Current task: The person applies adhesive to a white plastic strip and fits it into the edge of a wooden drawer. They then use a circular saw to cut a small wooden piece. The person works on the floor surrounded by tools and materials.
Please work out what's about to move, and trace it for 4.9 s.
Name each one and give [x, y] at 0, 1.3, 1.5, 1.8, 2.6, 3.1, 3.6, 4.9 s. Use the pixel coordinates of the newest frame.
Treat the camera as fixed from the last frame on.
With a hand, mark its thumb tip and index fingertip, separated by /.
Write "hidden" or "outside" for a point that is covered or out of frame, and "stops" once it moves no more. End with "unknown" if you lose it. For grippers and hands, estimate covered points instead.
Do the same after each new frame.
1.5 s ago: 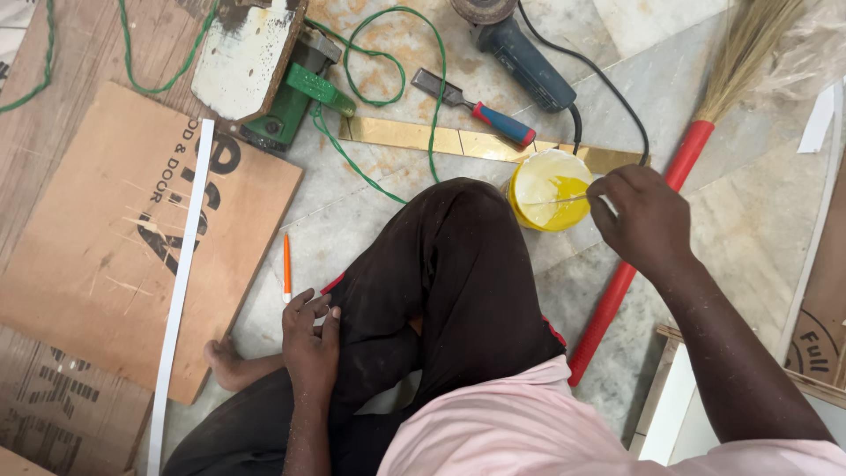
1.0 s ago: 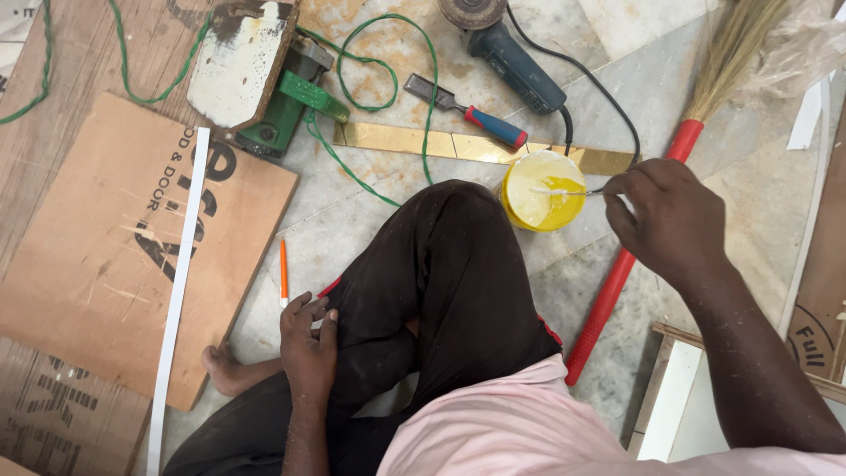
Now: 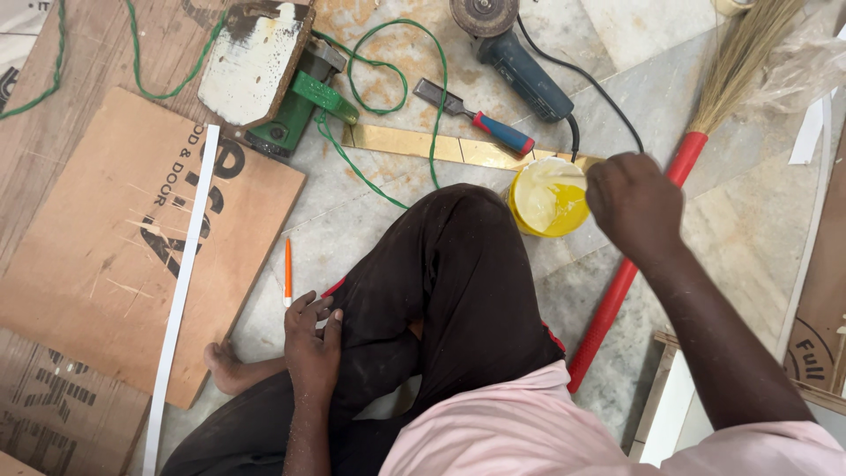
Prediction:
white glue applicator strip: [571, 181] [579, 189] [573, 182] [577, 181] [573, 189] [551, 185] [577, 192] [577, 192]
yellow glue tub: [550, 197] [550, 197] [550, 197] [550, 197] [550, 197] [550, 197] [550, 197] [573, 198]
left hand: [339, 313]/[330, 298] [342, 314]/[332, 297] [346, 305]/[341, 293] [483, 247]/[499, 229] [504, 205]/[523, 192] [471, 163]/[492, 156] [498, 152]/[489, 159] [533, 159]/[520, 165]
right hand: [592, 183]/[596, 176] [611, 189]/[612, 182] [593, 179]/[590, 170] [601, 173]/[603, 165] [611, 180]/[612, 172] [580, 193]/[567, 183] [620, 211]/[627, 205] [595, 231]/[591, 233]

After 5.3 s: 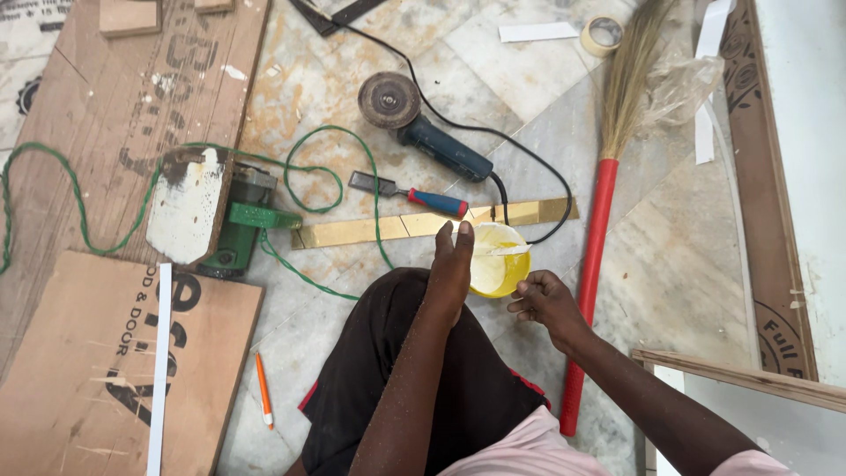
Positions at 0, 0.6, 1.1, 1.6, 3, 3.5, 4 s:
long curved white plastic strip: [738, 205] [738, 205] [738, 205] [643, 149] [803, 162] [674, 182] [724, 207]
left hand: [464, 223]/[449, 225] [444, 252]/[425, 227] [430, 253]/[421, 232] [432, 252]/[425, 230] [440, 256]/[449, 237] [453, 254]/[461, 237] [452, 241]/[460, 222]
right hand: [520, 283]/[521, 285] [601, 242]/[623, 228] [712, 274]/[727, 269] [641, 188]/[641, 177] [783, 211]/[792, 211] [661, 242]/[674, 226] [589, 205]/[586, 201]

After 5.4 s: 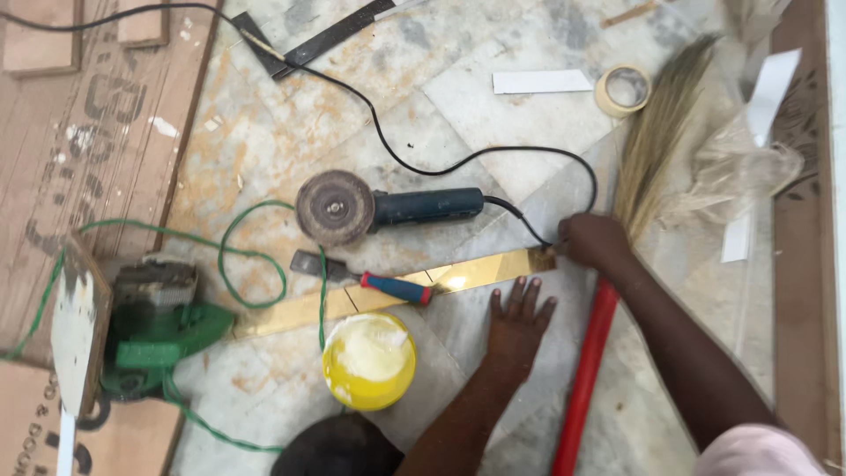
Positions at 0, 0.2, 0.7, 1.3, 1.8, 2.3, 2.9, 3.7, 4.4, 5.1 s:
short white angled laminate offcut: [542, 82] [542, 82] [543, 83] [537, 83] [506, 175] [507, 189] [522, 212] stops
thin gold edging strip: [628, 15] [628, 15] hidden hidden [601, 117] [602, 99] [605, 150] [601, 188] [601, 236] [553, 267]
left hand: [532, 342]/[550, 298] [541, 336]/[565, 290] [560, 348]/[572, 309] [559, 357]/[574, 301] [523, 375]/[531, 341] [527, 372]/[536, 336] [524, 379]/[536, 342] [521, 393]/[511, 353] [518, 369]/[510, 342] [492, 381]/[492, 352]
right hand: [553, 243]/[562, 225] [555, 161]/[575, 133] [563, 121]/[593, 61] [567, 105]/[575, 70] [536, 205]/[542, 200] [549, 196]/[568, 200] [597, 212]/[595, 228] [600, 252]/[592, 251] [562, 297]/[561, 295] [503, 375]/[501, 365]

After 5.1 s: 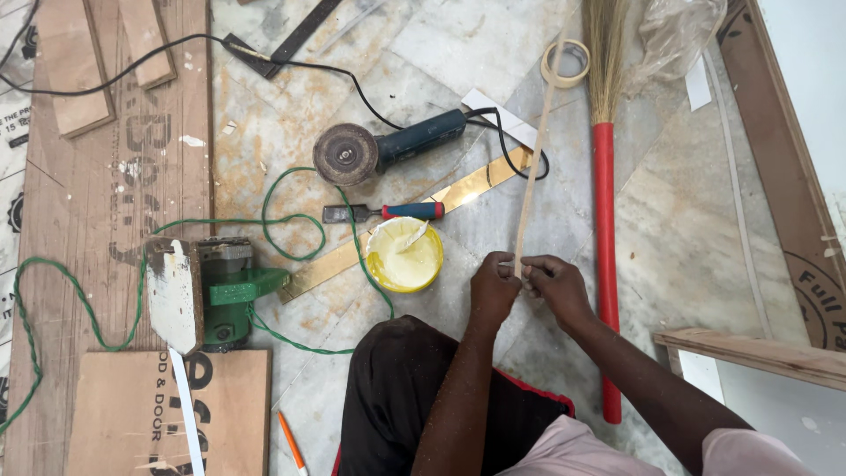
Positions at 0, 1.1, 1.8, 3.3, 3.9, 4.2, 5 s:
thin gold edging strip: [538, 152] [595, 110] hidden hidden hidden hidden hidden
left hand: [520, 279]/[513, 256] [553, 277]/[546, 277] [560, 258]/[558, 253] outside outside outside outside
right hand: [527, 267]/[523, 263] [590, 185]/[588, 182] [527, 126]/[527, 127] unknown

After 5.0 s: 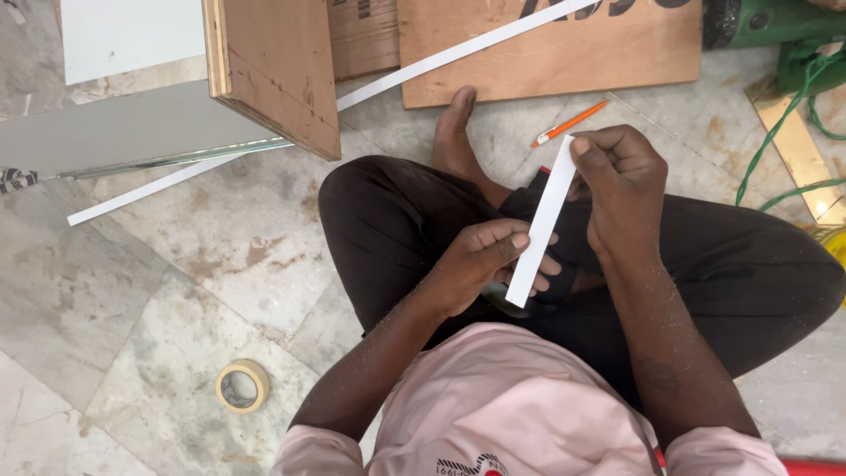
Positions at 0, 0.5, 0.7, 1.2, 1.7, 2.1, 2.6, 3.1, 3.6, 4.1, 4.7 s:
short white strip with printed back: [543, 221] [542, 204] [657, 131] [606, 159] [590, 155] [586, 153] [562, 143] stops
left hand: [526, 235]/[550, 240] [537, 236]/[526, 229] [537, 257]/[526, 258] [458, 77]/[454, 47] [439, 76]/[436, 62] [432, 62]/[432, 44] [446, 82]/[435, 46] [304, 227]/[309, 226] [521, 216]/[522, 207] [572, 250]/[574, 245] [724, 278]/[733, 258]
right hand: [578, 142]/[574, 146] [556, 181]/[548, 183] [647, 128]/[641, 128] [607, 139]/[592, 151] [580, 152]/[579, 148] [590, 138]/[611, 116] [586, 161]/[590, 143] [570, 162]/[573, 154] outside outside outside

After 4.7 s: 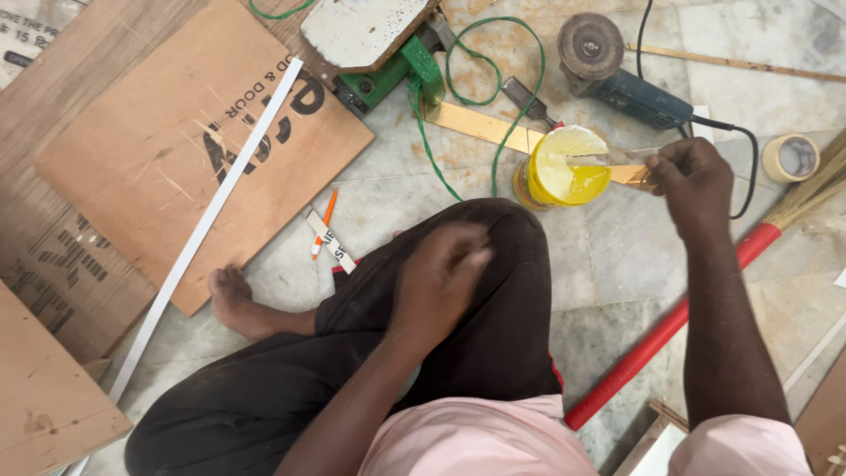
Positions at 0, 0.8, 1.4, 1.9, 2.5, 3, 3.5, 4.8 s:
white glue applicator strip: [615, 157] [609, 151] [666, 143] [629, 143] [600, 164] [619, 168] [658, 154] [610, 193]
yellow glue tub: [566, 168] [561, 175] [549, 168] [539, 165] stops
left hand: [478, 262]/[474, 243] [528, 181]/[515, 167] [513, 158]/[511, 143] [508, 142]/[507, 133] [512, 141]/[510, 134] stops
right hand: [650, 161]/[658, 161] [653, 129]/[664, 130] [732, 135]/[741, 140] [687, 144]/[696, 139] [627, 196]/[638, 176] [657, 200]/[657, 181] [692, 188]/[702, 170] [636, 214]/[640, 212]

